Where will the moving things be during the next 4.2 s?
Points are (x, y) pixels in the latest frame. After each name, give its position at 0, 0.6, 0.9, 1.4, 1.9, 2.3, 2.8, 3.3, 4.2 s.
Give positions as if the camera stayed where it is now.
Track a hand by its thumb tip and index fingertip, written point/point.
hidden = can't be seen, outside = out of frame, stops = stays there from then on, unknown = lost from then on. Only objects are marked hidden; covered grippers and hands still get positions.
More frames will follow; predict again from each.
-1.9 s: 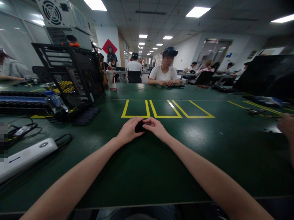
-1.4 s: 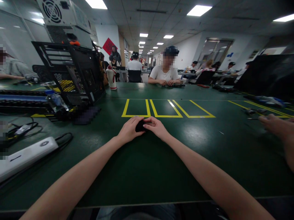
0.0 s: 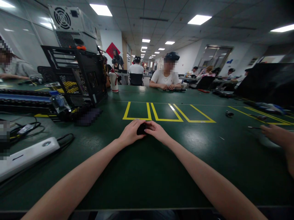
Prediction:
black computer mouse: (142, 129) (142, 129) (142, 129) (142, 128) (142, 128) (142, 129) (142, 129) (142, 125) (148, 123)
black mouse cover: hidden hidden hidden hidden hidden hidden (149, 131) (150, 131) (161, 127)
left hand: (144, 135)/(147, 121) (144, 135)/(146, 121) (144, 135)/(147, 121) (144, 135)/(147, 121) (144, 135)/(147, 121) (144, 135)/(147, 121) (144, 135)/(147, 121) (145, 130)/(145, 119) (154, 127)/(150, 119)
right hand: (145, 131)/(144, 124) (145, 132)/(144, 124) (146, 128)/(145, 123) (145, 131)/(144, 124) (146, 131)/(145, 124) (146, 133)/(145, 125) (148, 135)/(146, 123) (147, 137)/(146, 127) (160, 130)/(161, 123)

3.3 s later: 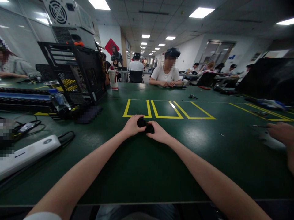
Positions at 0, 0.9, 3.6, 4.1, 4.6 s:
black computer mouse: (142, 122) (148, 120) hidden (78, 155) (143, 122)
black mouse cover: (150, 128) (161, 124) hidden hidden hidden
left hand: (145, 127)/(145, 116) (154, 124)/(150, 116) unknown
right hand: (147, 134)/(146, 124) (160, 127)/(160, 120) (214, 158)/(213, 151) (184, 153)/(181, 147) (145, 119)/(144, 119)

